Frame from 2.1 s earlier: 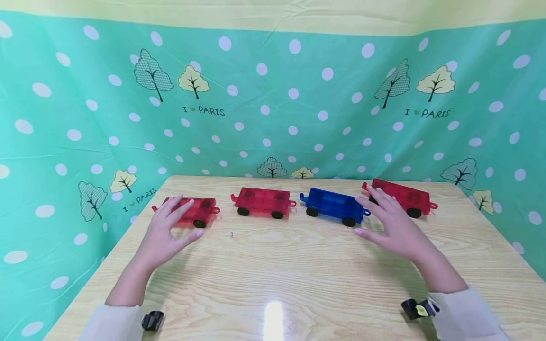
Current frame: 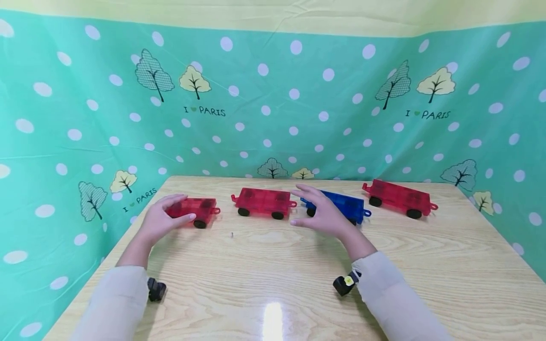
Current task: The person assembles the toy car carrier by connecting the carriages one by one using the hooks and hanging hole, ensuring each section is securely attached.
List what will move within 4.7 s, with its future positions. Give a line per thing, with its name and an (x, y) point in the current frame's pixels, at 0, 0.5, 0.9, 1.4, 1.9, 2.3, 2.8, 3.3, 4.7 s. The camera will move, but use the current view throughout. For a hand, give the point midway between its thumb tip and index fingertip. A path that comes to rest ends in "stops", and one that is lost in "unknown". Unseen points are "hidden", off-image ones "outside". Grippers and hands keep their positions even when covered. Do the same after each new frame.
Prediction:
red toy carriage: (188, 211) (188, 211) (188, 211) (189, 213) (189, 212) (189, 213) (189, 215) (191, 216) (199, 213)
red toy carriage: (264, 202) (264, 202) (264, 202) (263, 202) (263, 201) (262, 202) (261, 208) (259, 213) hidden
left hand: (184, 206) (189, 206) (193, 211) (192, 213) (192, 213) (192, 212) (192, 216) (195, 217) (205, 214)
right hand: (287, 207) (276, 204) (270, 203) (264, 202) (266, 201) (265, 201) (266, 208) (265, 214) unknown

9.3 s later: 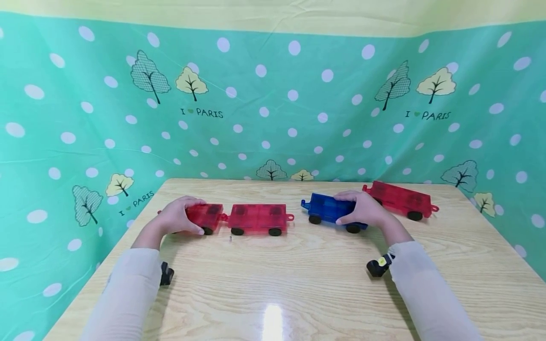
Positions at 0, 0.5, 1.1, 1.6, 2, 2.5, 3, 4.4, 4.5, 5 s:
blue toy carriage: (336, 211) (337, 215) (333, 221) stops
left hand: (200, 218) (200, 218) (200, 218) (203, 215) (211, 213) (223, 213) (236, 215) (268, 221) (269, 221) (273, 219)
right hand: (333, 210) (334, 216) (330, 221) (329, 222) (330, 219) (332, 222) (334, 224) (336, 224) stops

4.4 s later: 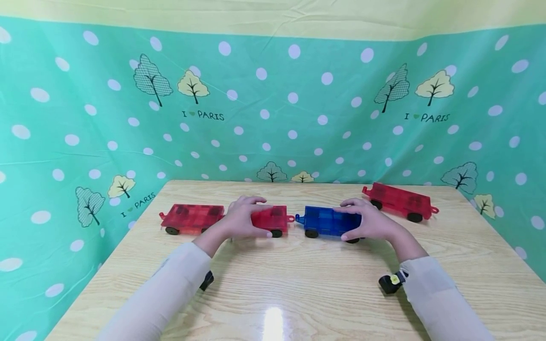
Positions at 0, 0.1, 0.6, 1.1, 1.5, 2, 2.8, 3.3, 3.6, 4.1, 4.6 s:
blue toy carriage: (332, 223) (332, 223) (331, 222) (332, 222) (331, 222) (325, 224) stops

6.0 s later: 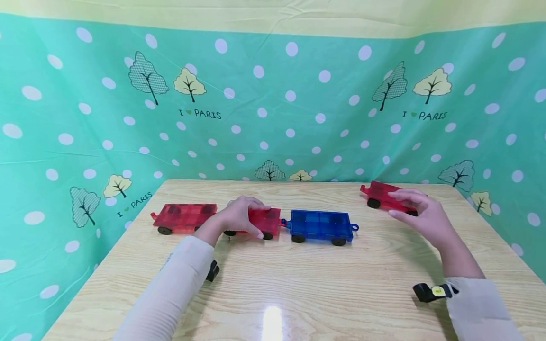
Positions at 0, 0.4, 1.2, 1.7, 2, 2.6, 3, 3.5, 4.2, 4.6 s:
red toy carriage: (398, 199) (398, 199) (398, 199) (398, 199) (398, 199) (399, 201) (400, 204) (401, 210) (402, 216) (403, 223)
right hand: (389, 204) (400, 201) (401, 193) (397, 195) (395, 196) (395, 199) (398, 203) (399, 209) (401, 216) (402, 223)

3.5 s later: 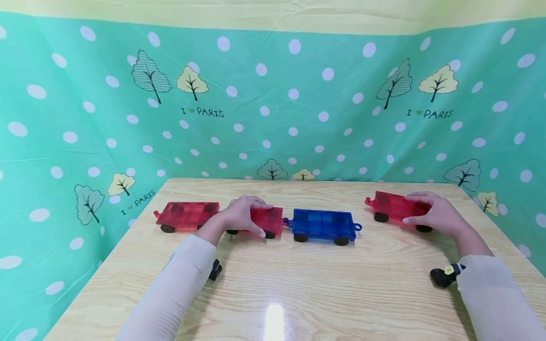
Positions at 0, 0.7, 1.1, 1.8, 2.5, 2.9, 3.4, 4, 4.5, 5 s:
red toy carriage: (405, 209) (406, 216) (407, 224) (404, 231) stops
left hand: (266, 221) (265, 222) (266, 222) (265, 222) (264, 214) (269, 209) (282, 213) (301, 215) (318, 216) (333, 224)
right hand: (403, 209) (405, 216) (406, 223) (403, 231) stops

